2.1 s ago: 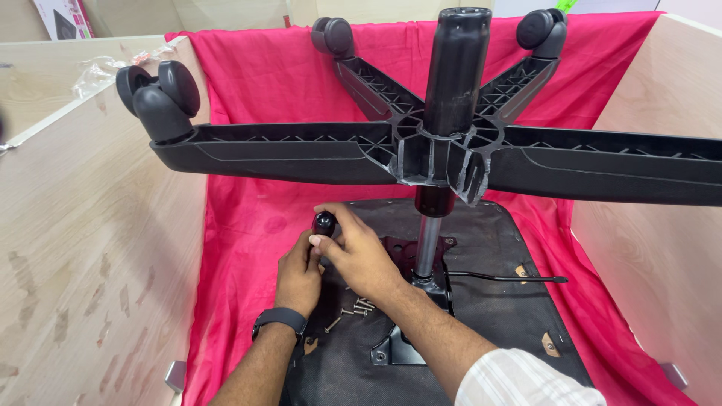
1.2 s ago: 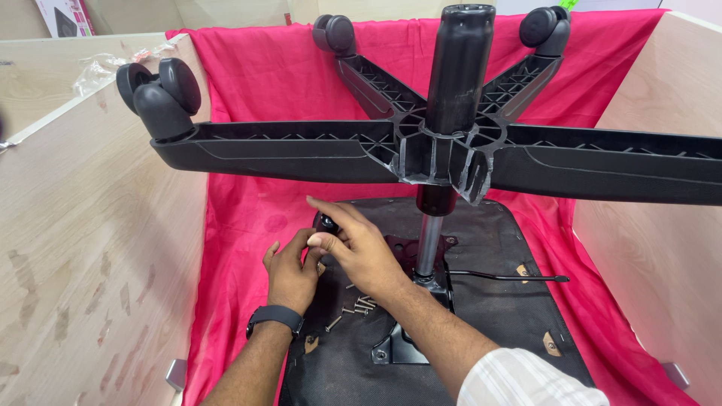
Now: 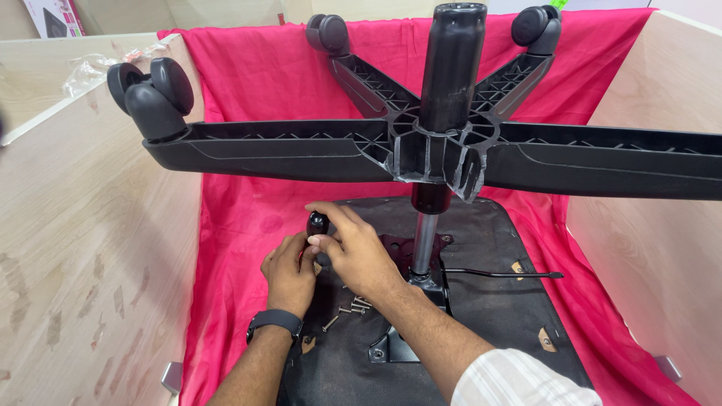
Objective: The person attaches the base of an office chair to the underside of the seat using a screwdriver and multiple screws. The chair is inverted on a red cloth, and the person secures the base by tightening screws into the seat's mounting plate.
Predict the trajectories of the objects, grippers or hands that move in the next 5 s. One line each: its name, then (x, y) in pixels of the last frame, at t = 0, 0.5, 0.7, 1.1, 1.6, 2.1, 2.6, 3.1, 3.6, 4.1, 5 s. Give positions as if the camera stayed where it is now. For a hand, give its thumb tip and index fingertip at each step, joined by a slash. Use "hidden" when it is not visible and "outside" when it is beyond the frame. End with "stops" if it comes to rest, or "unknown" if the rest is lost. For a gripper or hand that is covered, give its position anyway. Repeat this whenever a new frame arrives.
left hand: (315, 246)/(314, 236) (318, 251)/(315, 236) (313, 248)/(311, 233) (323, 249)/(313, 235) (329, 251)/(305, 228) (321, 248)/(310, 235) (328, 249)/(316, 234) (318, 245)/(314, 224) (315, 245)/(318, 227) (325, 255)/(315, 234) (323, 248)/(317, 230)
right hand: (311, 238)/(308, 209) (308, 239)/(313, 208) (311, 239)/(303, 202) (307, 242)/(320, 216) (306, 243)/(311, 209) (319, 238)/(318, 203) (315, 235)/(335, 212) (317, 231)/(323, 199) (306, 234)/(319, 208) (304, 242)/(324, 222) (303, 239)/(332, 225)

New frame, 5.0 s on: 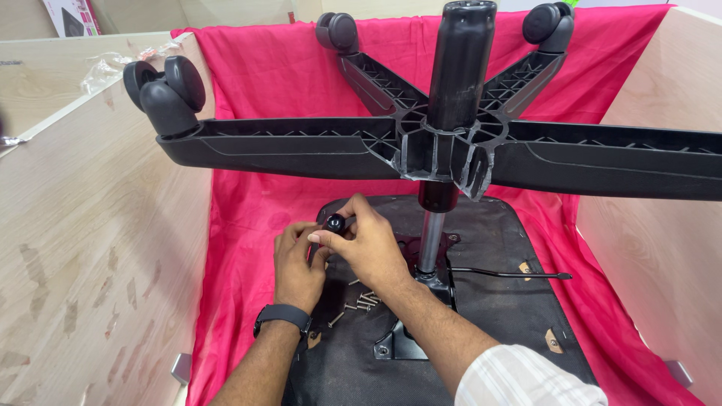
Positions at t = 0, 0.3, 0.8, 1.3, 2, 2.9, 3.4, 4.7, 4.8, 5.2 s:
left hand: (330, 244)/(324, 227) (321, 247)/(320, 232) (328, 243)/(322, 229) (329, 244)/(316, 225) (323, 238)/(317, 226) (336, 251)/(325, 243) (324, 246)/(317, 232) (325, 243)/(320, 228) (327, 251)/(299, 208) (328, 246)/(320, 236)
right hand: (310, 235)/(339, 222) (323, 234)/(315, 201) (315, 238)/(327, 214) (322, 232)/(321, 204) (315, 232)/(315, 205) (312, 240)/(332, 218) (321, 234)/(318, 206) (324, 232)/(319, 199) (323, 232)/(319, 202) (317, 250)/(309, 212)

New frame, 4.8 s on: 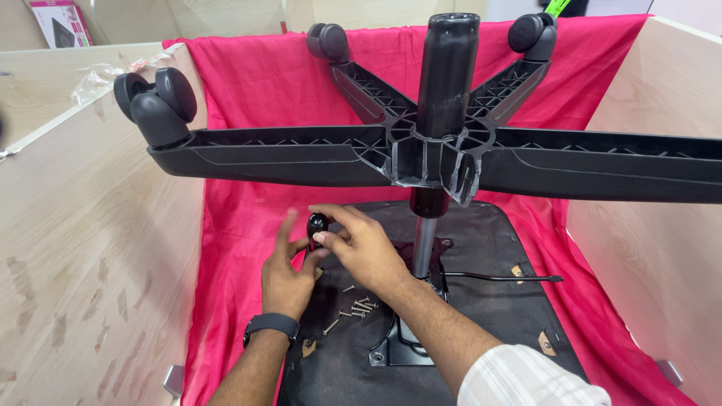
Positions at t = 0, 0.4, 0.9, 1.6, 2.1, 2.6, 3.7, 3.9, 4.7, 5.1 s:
black-handled screwdriver: (317, 229) (317, 238) (328, 231) (330, 227) (332, 228) (327, 227) stops
left hand: (320, 256)/(292, 213) (321, 251)/(312, 241) (327, 251)/(316, 235) (330, 249)/(319, 235) (338, 255)/(326, 232) (328, 253)/(322, 240) (331, 255)/(315, 239) (331, 247)/(319, 233) (320, 249)/(316, 239) (321, 248)/(318, 235)
right hand: (315, 237)/(311, 206) (309, 255)/(301, 217) (312, 247)/(323, 220) (317, 236)/(328, 209) (318, 239)/(320, 213) (320, 236)/(323, 203) (315, 239)/(324, 210) (312, 237)/(334, 214) (314, 234)/(323, 209) (324, 229)/(323, 202)

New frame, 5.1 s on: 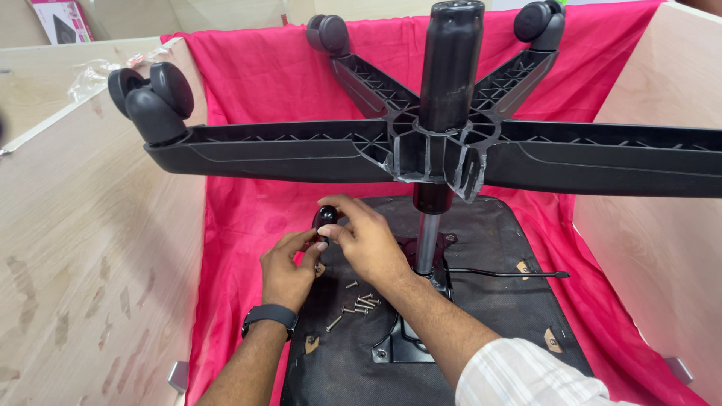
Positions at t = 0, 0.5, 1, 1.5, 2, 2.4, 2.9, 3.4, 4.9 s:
black-handled screwdriver: (326, 221) (313, 229) (319, 229) (316, 228) (319, 228) (317, 228) (312, 226) stops
left hand: (321, 248)/(317, 235) (314, 247)/(316, 234) (318, 251)/(312, 241) (315, 252)/(312, 237) (325, 254)/(313, 236) (320, 252)/(310, 225) (314, 252)/(306, 225) (310, 247)/(309, 236) (316, 254)/(315, 242)
right hand: (322, 229)/(322, 202) (310, 233)/(298, 203) (297, 241)/(321, 220) (302, 243)/(320, 215) (303, 240)/(323, 220) (311, 241)/(310, 209) (307, 239)/(307, 201) (301, 247)/(306, 213) (295, 249)/(315, 226)

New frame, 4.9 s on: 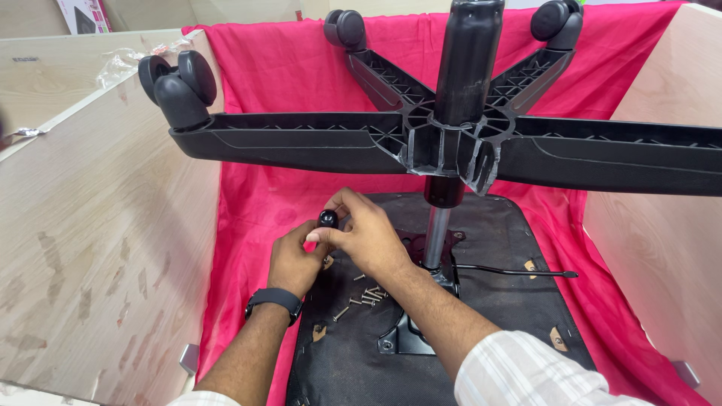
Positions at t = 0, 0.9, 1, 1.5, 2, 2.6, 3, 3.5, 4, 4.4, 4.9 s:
left hand: (329, 245)/(328, 233) (327, 238)/(329, 225) (337, 246)/(329, 228) (333, 241)/(322, 224) (331, 244)/(326, 226) (330, 237)/(324, 218) (328, 231)/(329, 216) (336, 239)/(329, 223) (335, 239)/(330, 223) (324, 234)/(325, 224) (330, 230)/(327, 217)
right hand: (310, 238)/(330, 217) (322, 225)/(324, 198) (316, 229)/(335, 209) (316, 230)/(334, 211) (318, 230)/(322, 205) (321, 223)/(329, 195) (316, 233)/(320, 195) (318, 222)/(330, 196) (320, 224)/(340, 206) (318, 227)/(319, 187) (323, 228)/(320, 196)

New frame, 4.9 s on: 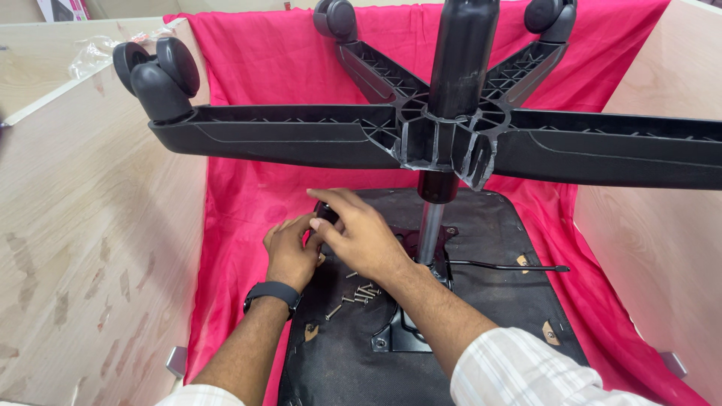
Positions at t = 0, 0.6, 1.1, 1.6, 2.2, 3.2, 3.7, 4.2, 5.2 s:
right hand: (316, 226)/(313, 193) (309, 224)/(321, 197) (310, 227)/(335, 206) (310, 232)/(315, 208) (303, 236)/(317, 210) (312, 224)/(318, 202) (307, 233)/(329, 201) (308, 226)/(330, 203) (315, 230)/(322, 204)

